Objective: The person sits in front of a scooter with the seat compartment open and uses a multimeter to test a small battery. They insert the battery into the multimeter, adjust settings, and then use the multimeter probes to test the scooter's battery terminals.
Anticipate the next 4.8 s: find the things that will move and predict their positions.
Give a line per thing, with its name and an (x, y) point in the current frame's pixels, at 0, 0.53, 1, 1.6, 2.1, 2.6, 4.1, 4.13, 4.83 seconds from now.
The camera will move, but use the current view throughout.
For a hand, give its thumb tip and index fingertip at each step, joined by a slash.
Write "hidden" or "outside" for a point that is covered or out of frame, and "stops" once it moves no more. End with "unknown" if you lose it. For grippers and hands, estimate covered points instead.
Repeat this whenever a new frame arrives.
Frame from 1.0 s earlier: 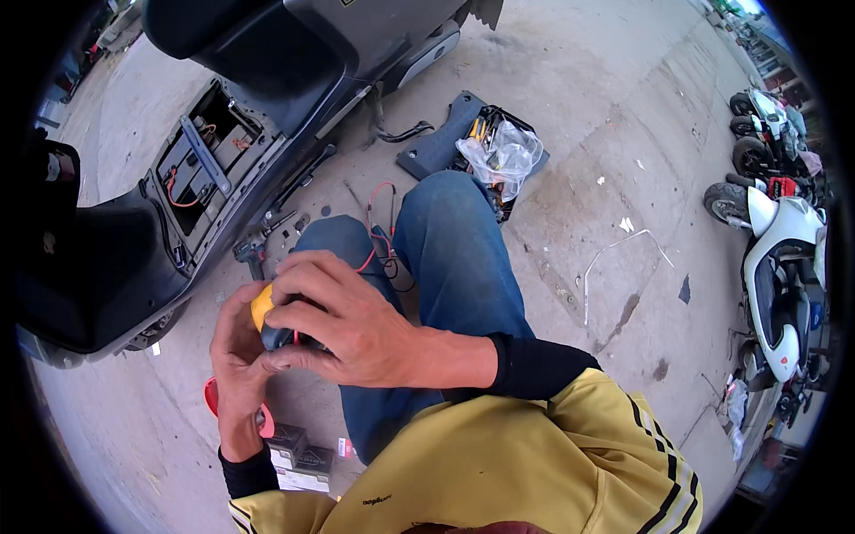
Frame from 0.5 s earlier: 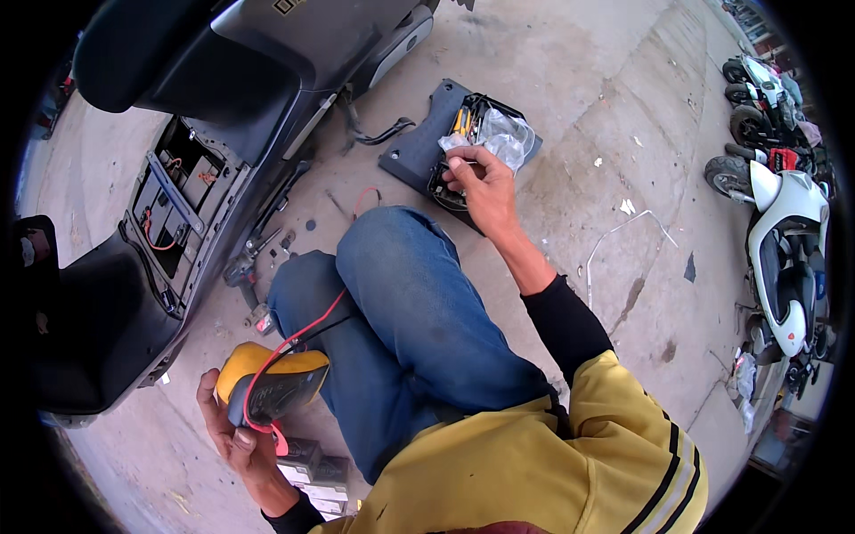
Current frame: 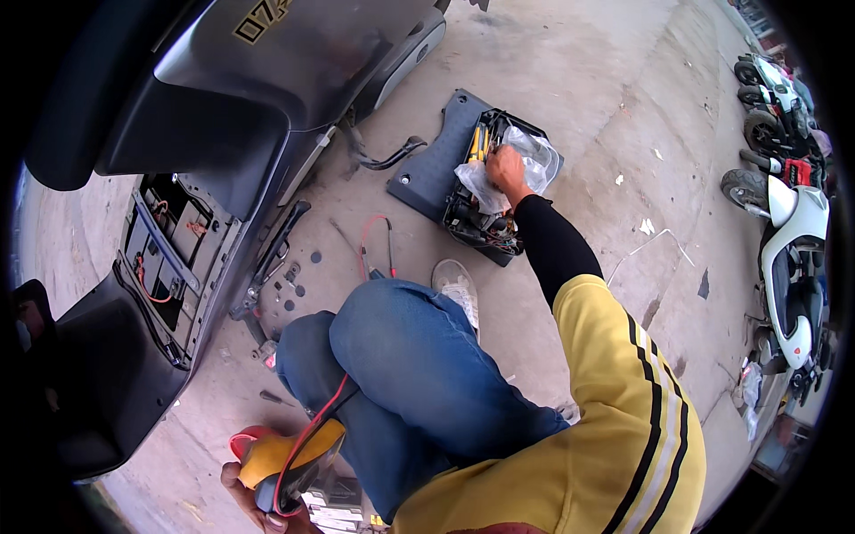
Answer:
yellow multimeter: (291, 462) (291, 466) (291, 455) (311, 456) (330, 450) (325, 438) (295, 441) (295, 442) (311, 450)
long screwdriver with orange handle: hidden hidden (506, 117) (437, 428) (463, 496) (493, 492) (376, 446) (383, 451) (468, 429)
red and black test leads: (318, 419) (318, 423) (308, 414) (338, 448) (367, 450) (369, 447) (321, 435) (319, 436) (338, 442)
left hand: (260, 518)/(239, 457) (255, 520)/(237, 461) (279, 504)/(228, 445) (343, 478)/(271, 427) (369, 463)/(293, 425) (366, 451)/(293, 414) (319, 452)/(270, 434) (319, 454)/(271, 436) (329, 462)/(285, 442)
right hand: (488, 153)/(491, 155) (482, 151)/(480, 145) (510, 96)/(508, 98) (425, 413)/(376, 426) (409, 476)/(352, 478) (393, 466)/(351, 464) (349, 441)/(319, 448) (350, 444)/(319, 451) (393, 432)/(430, 437)

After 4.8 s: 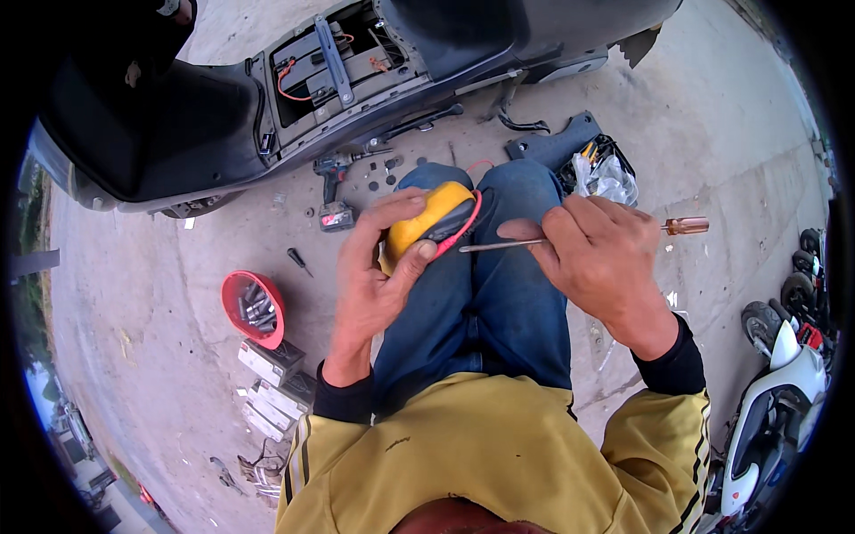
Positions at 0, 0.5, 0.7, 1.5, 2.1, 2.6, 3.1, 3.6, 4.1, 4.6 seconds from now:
yellow multimeter: (432, 223) (406, 226) (402, 222) (394, 208) (434, 162) (519, 107) (552, 111) (435, 285) (509, 225) (523, 188)
long screwdriver with orange handle: (588, 236) (468, 197) (465, 202) (626, 158) hidden hidden hidden hidden hidden hidden
red and black test leads: (466, 224) (424, 225) (419, 220) (436, 169) (420, 73) (556, 12) (460, 155) (453, 234) (504, 234) (544, 200)
left hand: (433, 246)/(414, 204) (391, 232)/(379, 186) (386, 222)/(382, 182) (393, 213)/(368, 170) (414, 151)/(402, 105) (445, 206)/(489, 156) (429, 165)/(418, 153) (459, 174)/(456, 154) (460, 195)/(452, 179) (486, 261)/(494, 225)
right hand: (519, 233)/(560, 232) (438, 242)/(413, 180) (433, 233)/(417, 182) (627, 144)/(616, 146) (456, 208)/(436, 131) (561, 108)/(491, 97) (546, 131)/(559, 100) (476, 321)/(455, 238) (530, 257)/(541, 197) (528, 217)/(573, 141)

